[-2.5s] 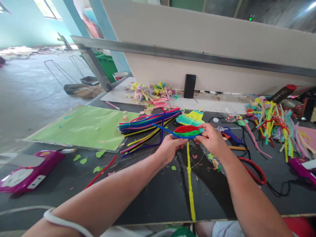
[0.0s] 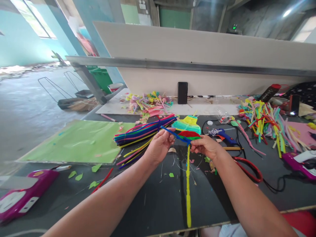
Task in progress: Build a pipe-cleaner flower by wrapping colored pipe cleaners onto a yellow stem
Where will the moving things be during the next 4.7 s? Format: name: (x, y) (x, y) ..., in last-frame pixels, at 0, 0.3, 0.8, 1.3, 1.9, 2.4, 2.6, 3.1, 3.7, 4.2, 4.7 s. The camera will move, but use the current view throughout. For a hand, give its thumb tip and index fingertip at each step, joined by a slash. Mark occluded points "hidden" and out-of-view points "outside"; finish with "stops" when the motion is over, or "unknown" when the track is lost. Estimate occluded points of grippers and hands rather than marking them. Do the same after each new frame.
pipe-cleaner flower with yellow stem: (189, 136) (191, 133) (191, 135) (192, 137) (194, 136) (195, 131) (195, 130) (188, 137) (188, 137) stops
blue pipe cleaner: (175, 135) (182, 147) (181, 146) (176, 152) (181, 151) (178, 134) (176, 131) (172, 137) stops
left hand: (170, 132)/(174, 130) (185, 147)/(182, 141) (185, 147)/(185, 142) (183, 148)/(184, 142) (186, 158)/(190, 149) (161, 131)/(163, 123) (178, 140)/(178, 132) (176, 136)/(179, 144) (177, 136)/(178, 144) (178, 138)/(178, 144) (177, 137)/(176, 144)
right hand: (191, 143)/(192, 143) (193, 140)/(195, 141) (193, 141)/(194, 142) (194, 143)/(194, 142) (197, 143)/(195, 142) (196, 136)/(197, 139) (195, 136)/(197, 138) (190, 143)/(189, 143) (189, 143)/(189, 141) (189, 144)/(189, 141) (187, 145)/(186, 141)

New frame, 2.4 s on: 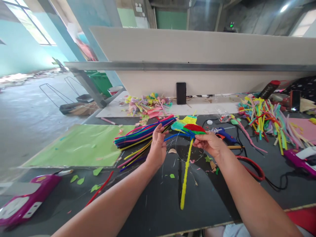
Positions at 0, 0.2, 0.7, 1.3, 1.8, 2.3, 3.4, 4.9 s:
pipe-cleaner flower with yellow stem: (194, 131) (194, 130) (187, 137) (187, 137) (187, 138) (186, 139) (185, 139) (187, 137)
blue pipe cleaner: (177, 135) (175, 132) (171, 138) (171, 138) (171, 139) (171, 139) (178, 143) (182, 143)
left hand: (160, 132)/(161, 124) (177, 140)/(177, 132) (175, 137)/(178, 144) (176, 137)/(178, 144) (177, 139)/(178, 145) (176, 138)/(175, 144) (174, 143)/(174, 144) (176, 138)/(176, 143)
right hand: (195, 136)/(196, 139) (194, 136)/(196, 138) (189, 144)/(188, 143) (188, 143)/(188, 142) (188, 144)/(188, 141) (186, 146)/(185, 141) (186, 146)/(185, 143) (189, 144)/(187, 141)

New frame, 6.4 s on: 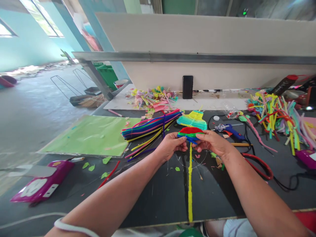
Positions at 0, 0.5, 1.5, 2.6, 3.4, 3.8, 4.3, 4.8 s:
left hand: (188, 138)/(185, 141) (188, 138)/(186, 141) (189, 139)/(188, 141) (189, 144)/(190, 138) (191, 144)/(190, 138) (188, 140)/(190, 139) (188, 141)/(188, 139) (191, 145)/(190, 144)
right hand: (196, 136)/(191, 135) (194, 139)/(189, 134) (193, 142)/(189, 136) (193, 144)/(189, 140) (193, 145)/(189, 140) (195, 143)/(193, 139) (193, 144)/(191, 142) (193, 142)/(190, 138)

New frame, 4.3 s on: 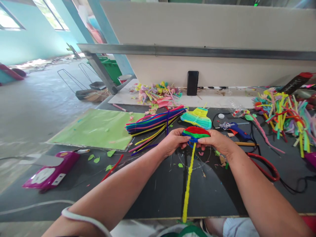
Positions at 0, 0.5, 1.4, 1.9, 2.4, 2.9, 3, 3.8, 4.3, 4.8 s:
pipe-cleaner flower with yellow stem: (196, 134) (196, 132) (197, 133) (198, 135) (198, 136) (198, 136) (199, 135) (199, 136) (199, 134) (203, 130)
blue pipe cleaner: (194, 140) (192, 137) (197, 140) (197, 141) (196, 143) (196, 143) (197, 143) (196, 143) (195, 139) (197, 132)
left hand: (192, 138)/(193, 136) (195, 142)/(194, 141) (196, 140)/(194, 141) (196, 142)/(194, 142) (198, 142)/(195, 143) (198, 142)/(196, 142) (198, 143)/(197, 141) (198, 142)/(195, 142) (197, 139)/(195, 140) (200, 144)/(202, 137)
right hand: (198, 141)/(195, 139) (198, 139)/(195, 135) (199, 134)/(195, 130) (198, 140)/(195, 138) (198, 142)/(196, 140) (198, 143)/(195, 140) (200, 141)/(196, 138) (199, 142)/(197, 140) (200, 142)/(199, 139) (203, 136)/(203, 135)

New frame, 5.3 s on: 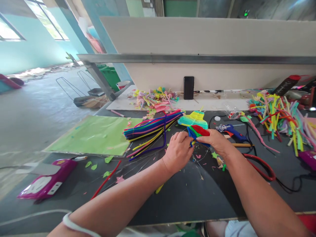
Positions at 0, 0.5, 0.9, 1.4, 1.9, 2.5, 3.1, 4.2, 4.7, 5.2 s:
blue pipe cleaner: (192, 134) (190, 134) (189, 134) (189, 136) (193, 139) (195, 143) (197, 145) (194, 138) stops
left hand: (193, 146)/(194, 140) (191, 146)/(194, 141) (189, 145)/(192, 141) (189, 148)/(191, 143) (191, 149)/(195, 139) (190, 144)/(193, 142) (192, 148)/(194, 146) (194, 137)/(190, 140) (196, 136)/(189, 141) (197, 138)/(189, 142)
right hand: (197, 139)/(197, 138) (195, 140)/(193, 136) (194, 141)/(191, 136) (193, 143)/(191, 135) (197, 142)/(193, 135) (196, 145)/(192, 136) (196, 144)/(194, 139) (195, 136)/(192, 132) (193, 137)/(192, 133) (193, 139)/(190, 133)

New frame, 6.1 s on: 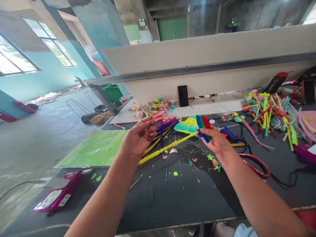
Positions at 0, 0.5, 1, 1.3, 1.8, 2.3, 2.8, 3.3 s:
pipe-cleaner flower with yellow stem: (202, 128) (194, 133) (189, 137) (188, 139) (187, 143) (187, 145) stops
blue pipe cleaner: (199, 128) (191, 133) (186, 137) (185, 139) (184, 145) (186, 147) (190, 152) (188, 144)
left hand: (151, 123)/(151, 118) (192, 146)/(192, 146) (187, 145)/(186, 148) (185, 144)/(182, 147) (183, 146)/(184, 150) (183, 148)/(184, 149) (183, 157)/(190, 152) (182, 144)/(180, 147)
right hand: (201, 130)/(202, 125) (191, 135)/(191, 132) (185, 141)/(186, 137) (186, 141)/(187, 139) (184, 145)/(184, 142) (185, 145)/(182, 142) (185, 145)/(182, 145) (194, 129)/(187, 137)

